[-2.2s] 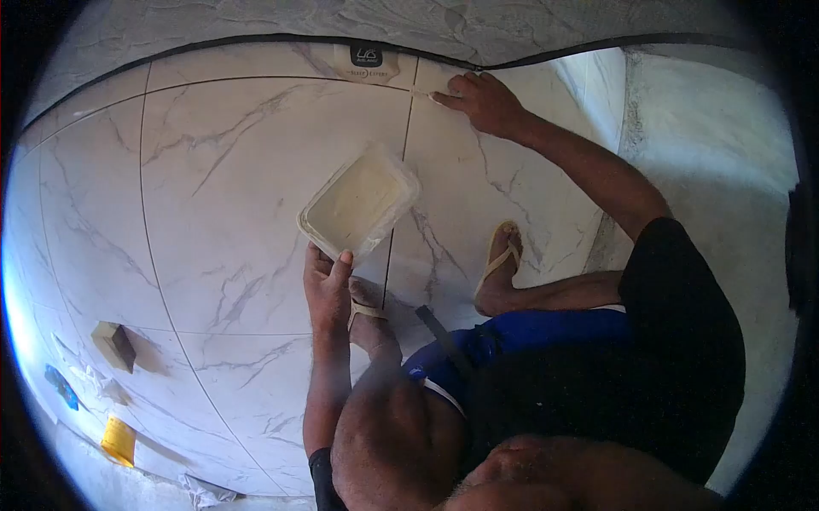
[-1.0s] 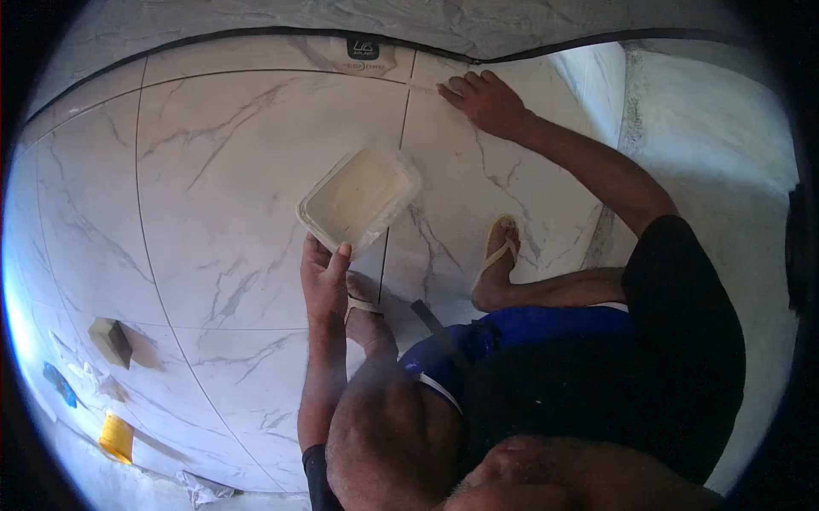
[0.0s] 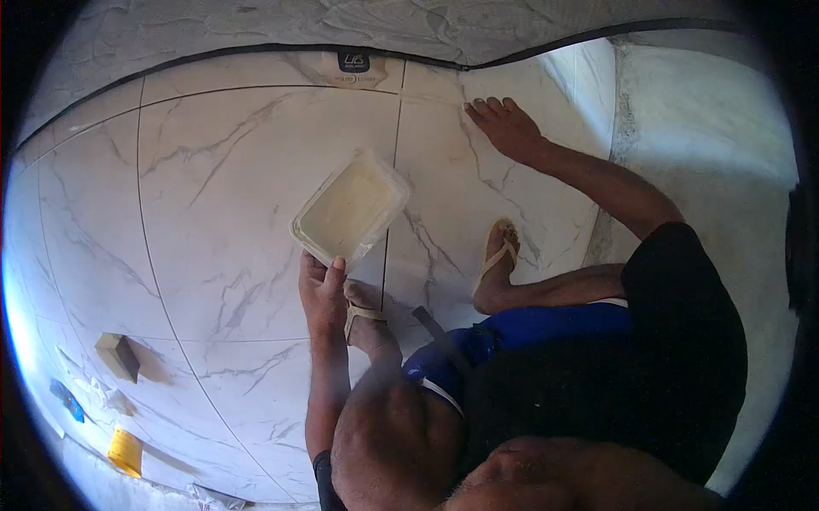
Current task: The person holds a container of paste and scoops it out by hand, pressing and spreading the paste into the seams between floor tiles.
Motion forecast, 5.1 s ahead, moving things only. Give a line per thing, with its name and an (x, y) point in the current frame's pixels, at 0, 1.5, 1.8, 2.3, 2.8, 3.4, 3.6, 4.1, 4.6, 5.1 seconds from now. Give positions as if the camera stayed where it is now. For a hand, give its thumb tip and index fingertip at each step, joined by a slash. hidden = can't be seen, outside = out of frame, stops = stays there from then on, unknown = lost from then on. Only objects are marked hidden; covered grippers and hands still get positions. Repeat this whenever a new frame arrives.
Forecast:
left hand: (338, 259)/(325, 236) (340, 263)/(326, 240) (340, 262)/(328, 239) (341, 260)/(332, 240) (339, 260)/(329, 238) (343, 260)/(330, 240) (344, 258)/(331, 236) (342, 258)/(331, 235) (347, 254)/(327, 231) (357, 249)/(328, 226)
right hand: (487, 123)/(468, 104) (407, 133)/(416, 93) (412, 169)/(412, 125) (389, 145)/(408, 107) (397, 164)/(410, 132) (405, 153)/(413, 116) (407, 172)/(412, 135) (406, 180)/(414, 147) (370, 219)/(369, 177) (369, 226)/(350, 195)

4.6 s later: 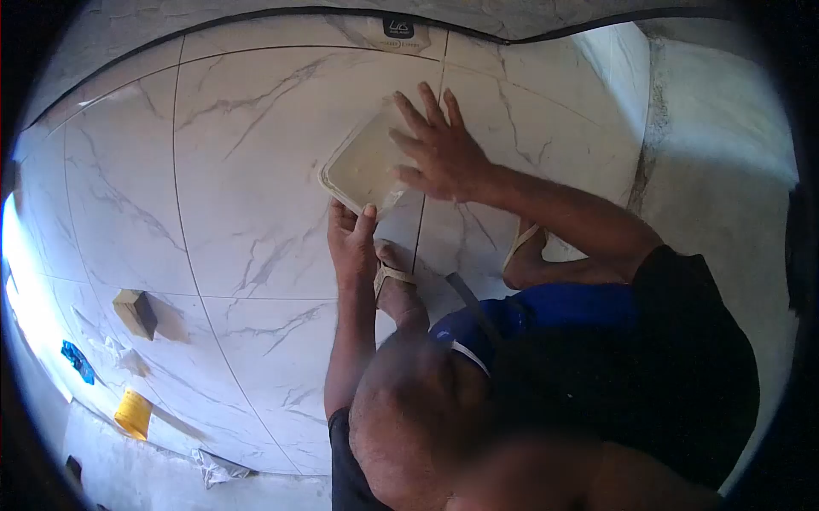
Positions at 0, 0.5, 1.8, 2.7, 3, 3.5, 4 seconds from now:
right hand: (397, 171)/(398, 131) (395, 179)/(378, 148) (445, 109)/(449, 74) (448, 109)/(445, 68) (460, 164)/(445, 128) (386, 173)/(367, 141) (421, 161)/(394, 154)

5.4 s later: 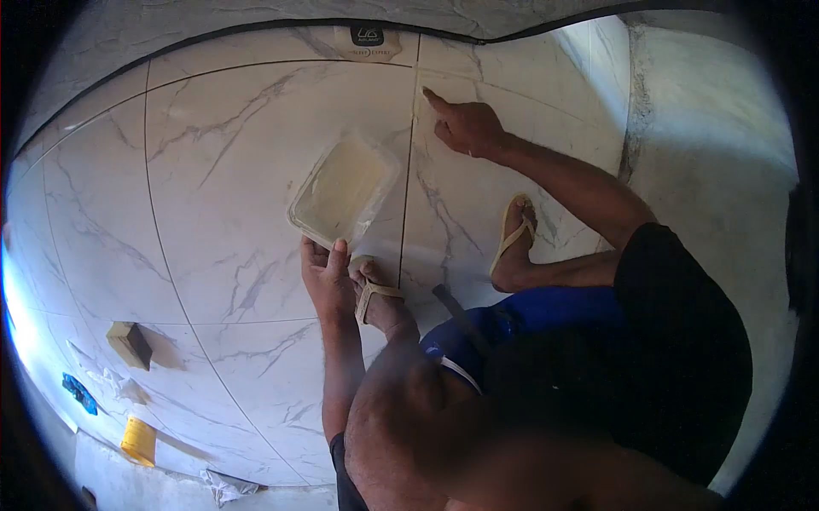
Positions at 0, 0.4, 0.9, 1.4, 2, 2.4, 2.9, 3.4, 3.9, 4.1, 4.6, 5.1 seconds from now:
left hand: (339, 241)/(324, 221) (342, 240)/(326, 220) (344, 243)/(328, 221) (341, 248)/(325, 228) (342, 245)/(323, 224) (342, 245)/(323, 223) (338, 246)/(324, 226) (336, 245)/(323, 225) (329, 244)/(315, 221) (326, 241)/(314, 220) (318, 241)/(305, 220) (319, 241)/(308, 220)
right hand: (439, 126)/(426, 92) (436, 148)/(421, 110) (435, 189)/(419, 156) (436, 153)/(416, 123) (430, 190)/(414, 151) (432, 173)/(419, 132) (426, 183)/(419, 137) (421, 202)/(419, 155) (415, 201)/(421, 153) (410, 133)/(425, 89) (411, 156)/(422, 112) (410, 190)/(414, 145)

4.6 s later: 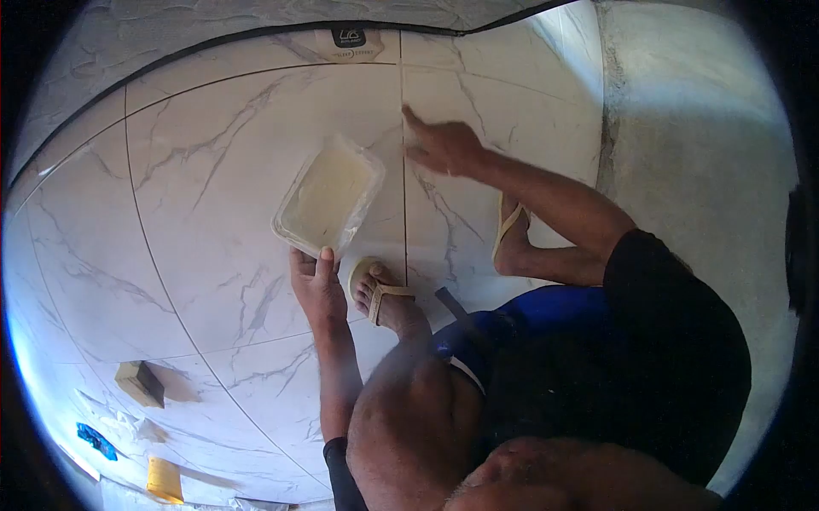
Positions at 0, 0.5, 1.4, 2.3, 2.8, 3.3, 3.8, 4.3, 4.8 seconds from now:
clear rectangular plastic tub of grout paste: (329, 197) (331, 198) (336, 209) (328, 207) (327, 209) (323, 209) (323, 209) (328, 208) (321, 214)
left hand: (326, 248)/(309, 229) (327, 247)/(311, 228) (343, 261)/(316, 237) (331, 259)/(308, 241) (332, 258)/(303, 240) (326, 259)/(302, 243) (327, 258)/(302, 242) (330, 258)/(308, 240) (323, 265)/(301, 248)
right hand: (406, 152)/(410, 108) (408, 187)/(406, 141) (387, 215)/(361, 182) (424, 159)/(405, 129) (426, 168)/(415, 130) (420, 159)/(410, 119) (423, 176)/(408, 138) (407, 230)/(401, 185) (419, 178)/(402, 141)

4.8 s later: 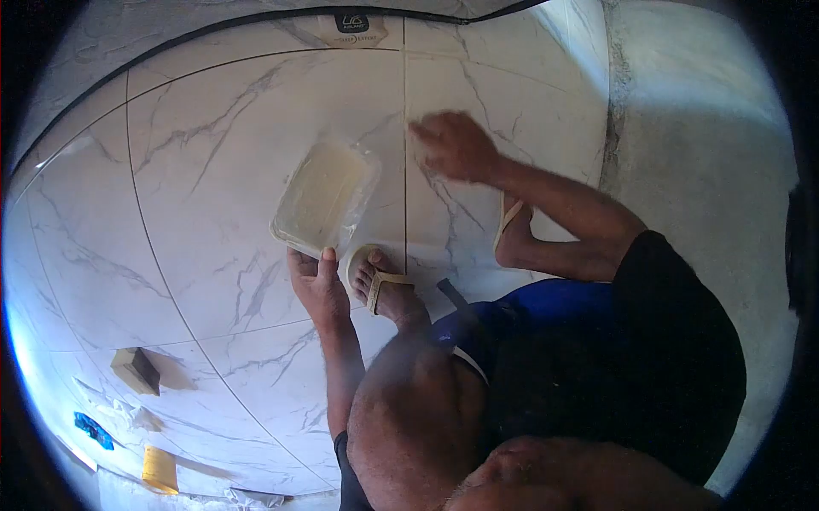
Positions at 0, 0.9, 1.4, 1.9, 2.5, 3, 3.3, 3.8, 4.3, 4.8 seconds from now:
right hand: (426, 163)/(410, 126) (430, 162)/(402, 126) (435, 197)/(405, 165) (401, 193)/(409, 141) (408, 195)/(406, 143) (421, 188)/(410, 141) (401, 209)/(404, 159) (410, 193)/(414, 140) (410, 193)/(414, 132) (420, 167)/(406, 118)

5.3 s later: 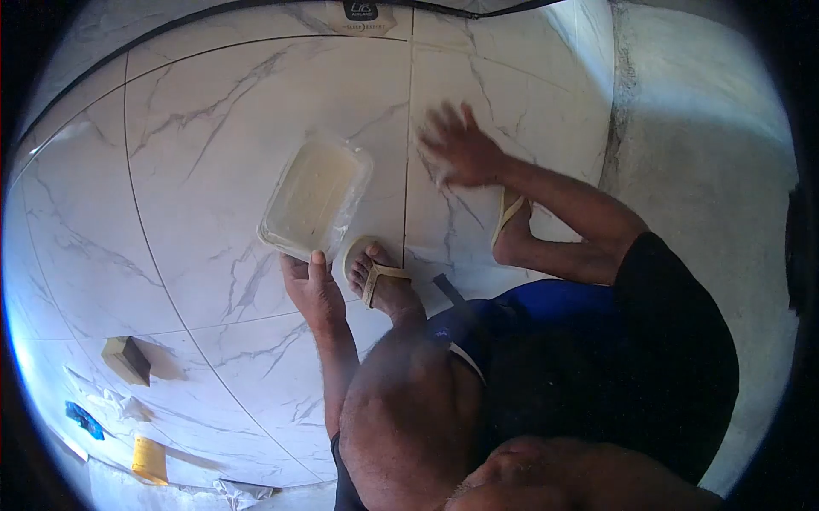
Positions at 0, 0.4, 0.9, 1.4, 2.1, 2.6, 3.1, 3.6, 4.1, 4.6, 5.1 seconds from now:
right hand: (441, 185)/(419, 139) (425, 99)/(419, 55) (429, 124)/(411, 82) (423, 87)/(409, 45) (431, 193)/(402, 159) (420, 216)/(422, 164) (415, 211)/(417, 165) (420, 193)/(416, 160) (435, 194)/(430, 162) (432, 188)/(421, 157) (434, 193)/(433, 168)

